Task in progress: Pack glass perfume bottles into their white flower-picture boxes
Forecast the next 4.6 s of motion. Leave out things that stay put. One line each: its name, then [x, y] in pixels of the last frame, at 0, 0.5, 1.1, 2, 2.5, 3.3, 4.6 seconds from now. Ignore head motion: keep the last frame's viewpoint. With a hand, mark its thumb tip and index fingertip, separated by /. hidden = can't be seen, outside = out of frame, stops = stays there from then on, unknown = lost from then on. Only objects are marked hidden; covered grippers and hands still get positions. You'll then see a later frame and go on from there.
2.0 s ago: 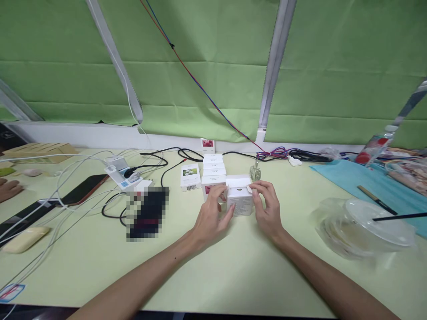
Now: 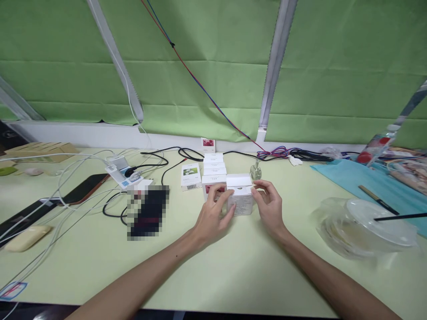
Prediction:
left hand: [232, 205]/[234, 193] [232, 206]/[234, 193] [232, 205]/[234, 193] [231, 205]/[234, 195] [231, 204]/[234, 193] [230, 204]/[232, 191] [230, 193]/[233, 191]

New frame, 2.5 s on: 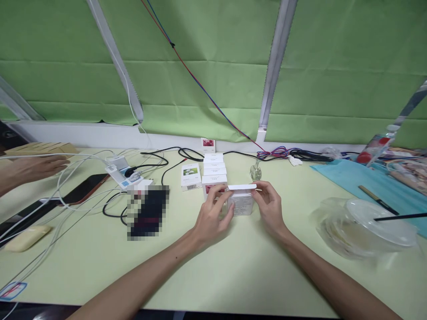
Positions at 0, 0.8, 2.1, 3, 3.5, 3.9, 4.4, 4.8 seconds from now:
left hand: [231, 205]/[235, 194] [230, 204]/[232, 191] [230, 193]/[233, 191] [231, 195]/[234, 193] stops
right hand: [252, 189]/[253, 187] [255, 192]/[250, 188] [253, 192]/[247, 187] [253, 192]/[247, 188] [253, 192]/[247, 189] [252, 192]/[246, 189] [252, 193]/[246, 188] [245, 197]/[243, 185]

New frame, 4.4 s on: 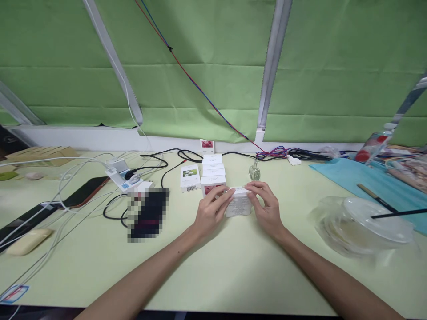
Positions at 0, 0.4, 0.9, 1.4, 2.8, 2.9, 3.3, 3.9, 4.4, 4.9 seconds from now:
white box with yellow-brown flower picture: [238, 203] [238, 202] [239, 201] [238, 201] [239, 200] [239, 200] [240, 196] [240, 181] [231, 165] [229, 163]
white box with red flower picture: [212, 187] [212, 187] [212, 187] [212, 187] [212, 187] [212, 187] [212, 187] [212, 187] [213, 188] [222, 188]
left hand: [228, 199]/[237, 191] [228, 198]/[237, 190] [230, 200]/[238, 190] [230, 201]/[238, 192] [225, 201]/[228, 193] [225, 203]/[228, 196] [226, 204]/[228, 201] [216, 188]/[204, 177] [217, 188]/[206, 174] [220, 193]/[214, 179]
right hand: [251, 193]/[244, 188] [244, 197]/[242, 186] [245, 197]/[241, 188] [245, 197]/[241, 188] [238, 205]/[234, 189] [233, 209]/[232, 191] [239, 202]/[236, 184] [245, 180]/[243, 174] [238, 163]/[234, 159] [231, 160]/[230, 151]

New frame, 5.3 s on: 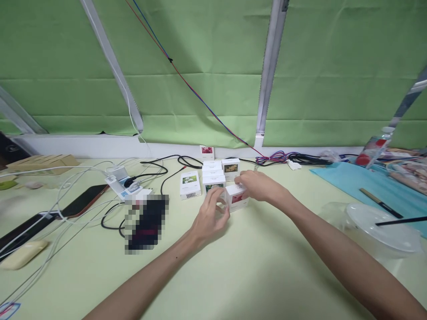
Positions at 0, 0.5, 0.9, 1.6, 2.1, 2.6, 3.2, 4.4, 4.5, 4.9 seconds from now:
white box with red flower picture: [237, 196] [238, 181] [232, 177] stops
white box with light-green flower picture: [189, 184] [189, 184] [189, 184] [189, 184] [188, 182] [189, 183] [187, 187] [242, 202] [241, 203] [238, 204]
left hand: [225, 206]/[226, 190] [214, 194]/[209, 179] [211, 192]/[209, 180] [211, 194]/[209, 180] [195, 183]/[196, 177] [200, 191]/[196, 186] [195, 192]/[187, 184] [237, 226]/[231, 197] [239, 228]/[231, 195] [238, 229]/[229, 189]
right hand: [245, 197]/[241, 191] [244, 179]/[240, 172] [236, 171]/[235, 168] [237, 181]/[230, 162] [235, 179]/[229, 162] [238, 182]/[237, 173] [245, 201]/[244, 201] [254, 203]/[246, 195] [254, 203]/[249, 190] [250, 203]/[245, 186]

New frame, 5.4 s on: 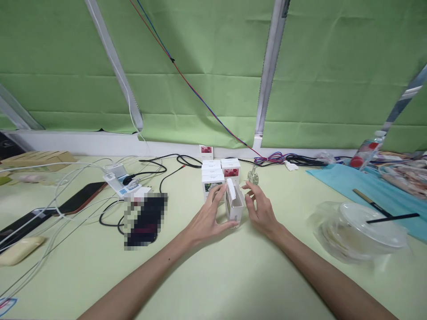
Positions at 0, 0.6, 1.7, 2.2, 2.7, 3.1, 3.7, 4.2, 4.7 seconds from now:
white box with light-green flower picture: [234, 203] [233, 206] [233, 207] [233, 207] [232, 207] [229, 206] [229, 211] stops
left hand: [236, 224]/[227, 183] [233, 218]/[233, 191] [232, 215]/[233, 192] [234, 217]/[234, 195] [232, 216]/[230, 197] [229, 214]/[227, 196] [231, 218]/[230, 200] stops
right hand: [248, 198]/[245, 182] [247, 203]/[238, 188] [251, 201]/[243, 195] [251, 200]/[242, 194] [249, 202]/[239, 193] [246, 204]/[240, 187] [253, 182]/[257, 168] [255, 187]/[249, 175] [254, 190]/[249, 182]

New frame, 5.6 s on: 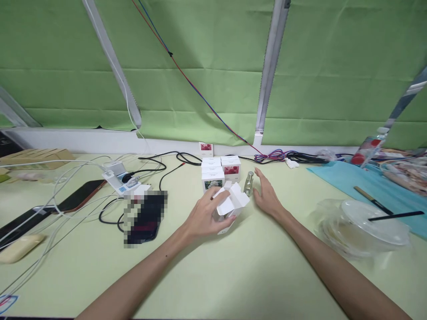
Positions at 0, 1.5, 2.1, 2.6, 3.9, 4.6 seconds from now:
round glass perfume bottle: [249, 184] [248, 189] [249, 189] [253, 186] [243, 195] [243, 195]
right hand: [256, 188]/[255, 169] [247, 191]/[246, 174] [250, 188]/[252, 173] [255, 181]/[262, 174] [246, 188]/[252, 181] [244, 190]/[250, 182]

